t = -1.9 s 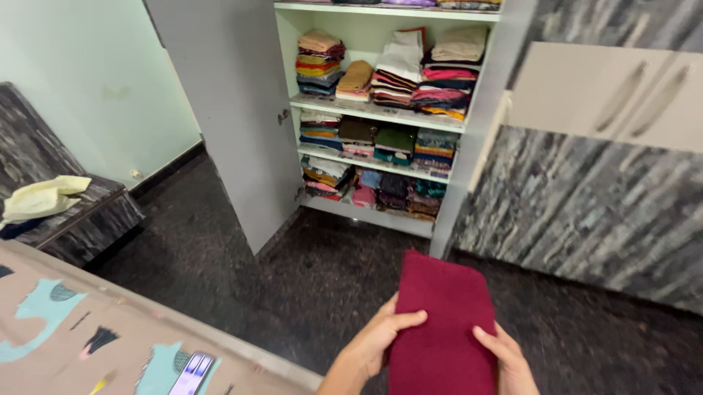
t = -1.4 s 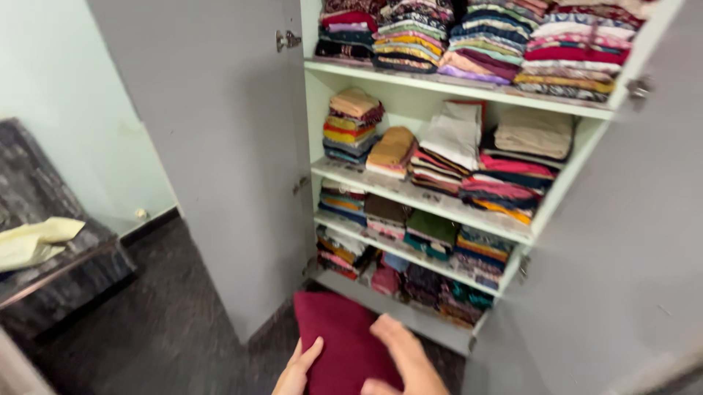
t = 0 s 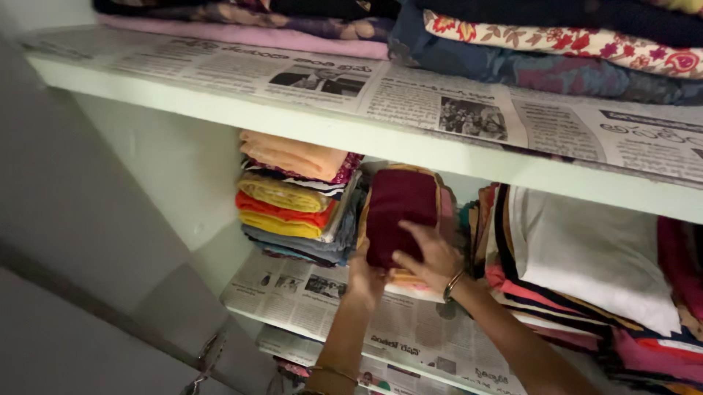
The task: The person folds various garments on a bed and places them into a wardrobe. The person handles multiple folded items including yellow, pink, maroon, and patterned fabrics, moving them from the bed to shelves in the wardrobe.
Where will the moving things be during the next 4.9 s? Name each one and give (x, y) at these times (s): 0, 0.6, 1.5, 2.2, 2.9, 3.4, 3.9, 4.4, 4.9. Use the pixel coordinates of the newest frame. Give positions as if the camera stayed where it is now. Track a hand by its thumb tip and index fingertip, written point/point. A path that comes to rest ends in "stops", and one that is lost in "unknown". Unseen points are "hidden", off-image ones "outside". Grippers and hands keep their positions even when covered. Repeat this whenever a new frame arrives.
maroon folded garment: (401, 214) (405, 230) (419, 213) stops
left hand: (367, 238)/(381, 236) (388, 243)/(369, 228) (283, 382)/(276, 354) unknown
right hand: (397, 258)/(407, 224) (421, 200)/(439, 181) (379, 258)/(378, 239) unknown

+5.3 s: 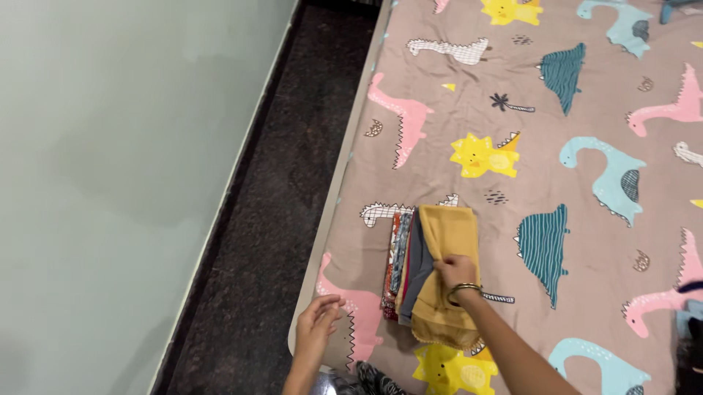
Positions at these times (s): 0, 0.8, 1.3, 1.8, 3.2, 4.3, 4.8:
mustard yellow folded garment: (448, 272) (521, 269) outside outside outside outside outside
left hand: (336, 303)/(341, 297) (449, 296)/(496, 322) outside outside outside outside outside
right hand: (436, 262)/(440, 265) (545, 315)/(535, 297) outside outside outside outside outside

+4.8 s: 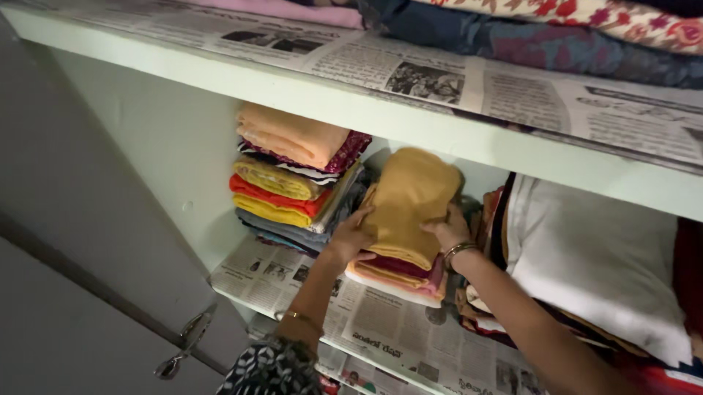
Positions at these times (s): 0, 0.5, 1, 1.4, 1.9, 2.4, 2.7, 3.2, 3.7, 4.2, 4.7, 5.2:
mustard yellow folded garment: (409, 206) (403, 216) (396, 218) stops
left hand: (373, 240)/(373, 208) (374, 277)/(366, 243) outside unknown
right hand: (420, 222)/(438, 199) (389, 244)/(389, 224) outside unknown

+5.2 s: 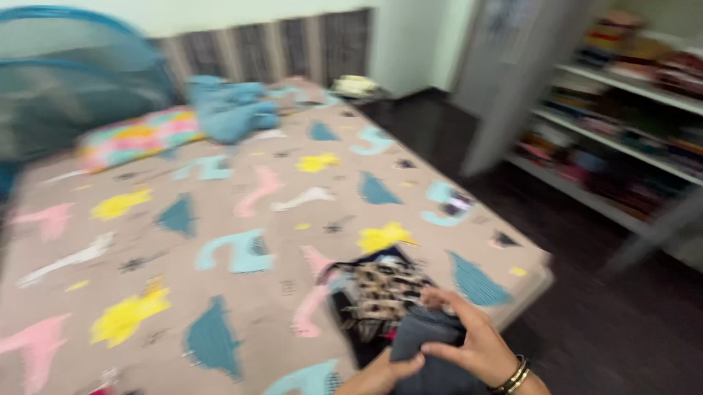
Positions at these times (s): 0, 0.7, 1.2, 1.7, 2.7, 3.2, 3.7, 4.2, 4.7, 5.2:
grey folded garment: (431, 351) (552, 234) (507, 169) (510, 167) (645, 106) (622, 88) (597, 71) (595, 51) (590, 61) (638, 6)
left hand: (420, 346)/(424, 332) (514, 228)/(523, 241) (426, 200)/(418, 197) (424, 208)/(421, 209) (628, 98)/(635, 111) (618, 76)/(621, 89) (575, 74)/(577, 86) (587, 52)/(583, 51) (580, 67)/(575, 64) (595, 22)/(592, 20)
right hand: (427, 344)/(428, 284) (552, 253)/(547, 248) (510, 185)/(508, 185) (513, 181)/(513, 183) (659, 110)/(648, 115) (629, 106)/(616, 113) (608, 72)/(601, 74) (609, 46)/(605, 51) (588, 72)/(610, 67) (640, 33)/(638, 31)

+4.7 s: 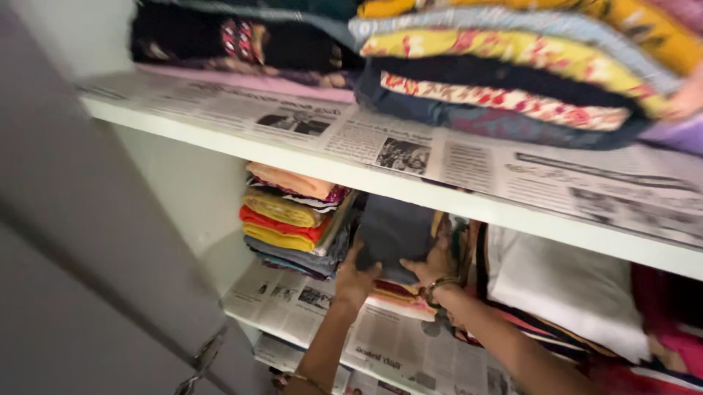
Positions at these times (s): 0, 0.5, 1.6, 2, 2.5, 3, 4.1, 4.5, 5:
grey folded garment: (395, 234) (427, 227) stops
left hand: (379, 269)/(366, 248) outside unknown
right hand: (403, 260)/(442, 228) outside unknown

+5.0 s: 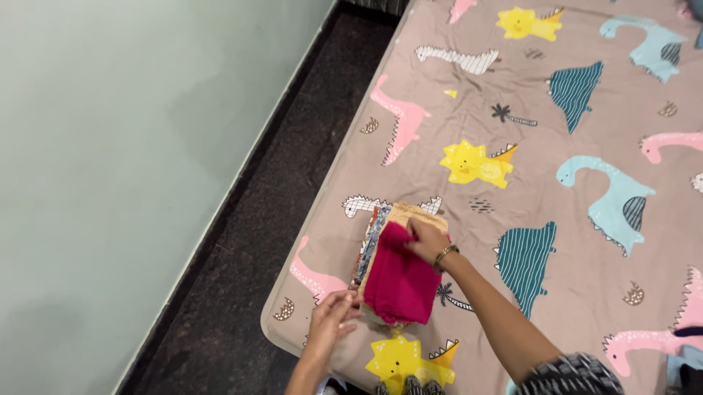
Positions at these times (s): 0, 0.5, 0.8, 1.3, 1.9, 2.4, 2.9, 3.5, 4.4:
bright pink folded garment: (402, 274) outside outside outside hidden hidden hidden hidden hidden
left hand: (347, 297)/(355, 296) (349, 295)/(399, 292) outside outside unknown
right hand: (407, 245)/(413, 235) outside outside outside outside unknown

